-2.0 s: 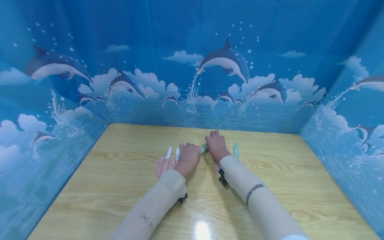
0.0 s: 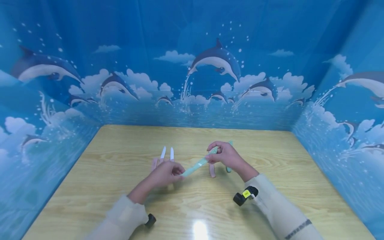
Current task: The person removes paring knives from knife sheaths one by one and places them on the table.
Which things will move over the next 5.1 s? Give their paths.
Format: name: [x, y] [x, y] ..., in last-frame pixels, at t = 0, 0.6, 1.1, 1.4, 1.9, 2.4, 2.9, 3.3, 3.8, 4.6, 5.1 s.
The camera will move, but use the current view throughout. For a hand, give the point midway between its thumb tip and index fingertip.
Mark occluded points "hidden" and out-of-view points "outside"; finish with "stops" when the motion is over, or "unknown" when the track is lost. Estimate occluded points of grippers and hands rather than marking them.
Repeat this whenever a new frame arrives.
green-handled paring knife: [192, 170] [195, 172] [198, 174] [198, 176] [197, 177] [195, 178] [195, 179] [191, 177] [189, 172] [190, 177] [196, 175]
green knife sheath: [209, 155] [204, 153] [199, 152] [195, 153] [196, 153] [194, 155] [194, 156] [190, 153] [188, 147] [184, 153] [181, 161]
left hand: [184, 177] [190, 182] [197, 188] [199, 190] [198, 173] [197, 169] [197, 169] [193, 167] [192, 161] [189, 159] [182, 157]
right hand: [206, 154] [201, 148] [195, 148] [192, 149] [193, 148] [191, 150] [191, 151] [196, 158] [187, 177] [186, 183] [197, 183]

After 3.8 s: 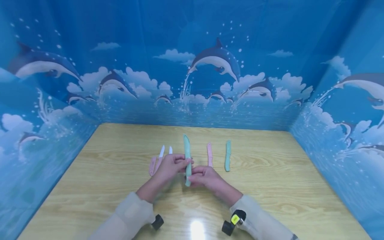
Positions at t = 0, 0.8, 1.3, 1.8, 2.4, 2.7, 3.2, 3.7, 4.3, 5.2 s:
green-handled paring knife: [188, 171] [189, 176] [195, 175] [203, 169] [203, 165] [203, 165] [202, 167] [204, 168] [204, 167] [201, 169]
green knife sheath: [187, 147] [183, 152] [180, 160] [185, 167] [185, 168] [185, 169] stops
left hand: [191, 160] [188, 158] [181, 156] [179, 165] [178, 169] [179, 164] [188, 167] [189, 170] stops
right hand: [186, 176] [185, 182] [196, 182] [209, 171] [210, 163] [210, 164] [208, 165] [208, 166] [204, 162] [201, 170]

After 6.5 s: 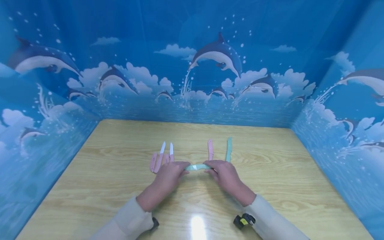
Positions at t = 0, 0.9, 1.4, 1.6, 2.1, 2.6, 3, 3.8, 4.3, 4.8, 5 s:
green-handled paring knife: [202, 167] [204, 167] [204, 167] [205, 167] [205, 167] [205, 169] [206, 169] [208, 169] [209, 168] [210, 167] [213, 163]
right hand: [203, 168] [206, 168] [207, 168] [208, 168] [209, 169] [209, 170] [210, 170] [211, 170] [212, 169] [213, 168] [217, 165]

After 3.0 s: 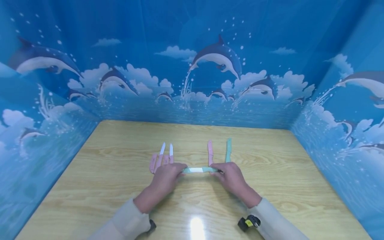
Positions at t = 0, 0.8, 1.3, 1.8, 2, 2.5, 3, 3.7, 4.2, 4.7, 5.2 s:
green-handled paring knife: [206, 170] [208, 170] [209, 169] [209, 168] [212, 164] stops
left hand: [185, 173] [184, 171] [184, 171] [186, 173] [183, 171] [181, 171] [180, 167] [179, 167] [180, 167] stops
right hand: [209, 171] [210, 171] [211, 170] [213, 169] [216, 166] [218, 168] [217, 168] [214, 170] [212, 170] stops

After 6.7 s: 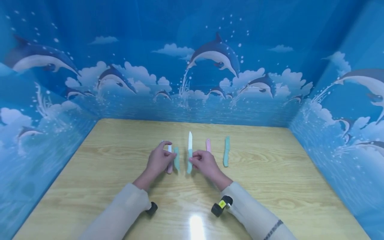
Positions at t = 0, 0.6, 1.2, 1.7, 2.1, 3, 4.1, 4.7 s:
green-handled paring knife: [190, 153] [183, 154] [182, 157] [181, 157] [182, 157] [181, 152] stops
pink paring knife in sheath: [208, 147] [208, 147] [208, 147] [208, 147] [208, 147] [208, 147] [208, 147] [203, 156]
left hand: [173, 149] [174, 149] [175, 152] [174, 157] [177, 158] [179, 156] [199, 150] [203, 151]
right hand: [188, 159] [183, 158] [180, 156] [180, 161] [181, 161] [190, 154] [209, 159] [207, 160]

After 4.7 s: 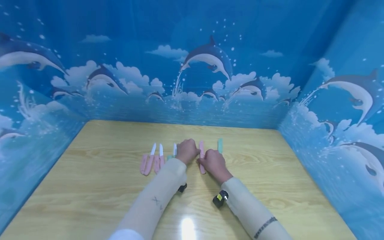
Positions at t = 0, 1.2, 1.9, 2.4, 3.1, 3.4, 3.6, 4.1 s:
pink paring knife in sheath: [202, 157] [202, 154] [203, 156] [209, 168] [203, 173] [202, 171] [202, 167] [203, 165]
left hand: [197, 153] [200, 151] [199, 150] [199, 158] [192, 156] [188, 152] [184, 152] [177, 161]
right hand: [201, 162] [200, 162] [199, 166] [195, 182] [192, 187] [194, 185] [198, 181] [205, 170]

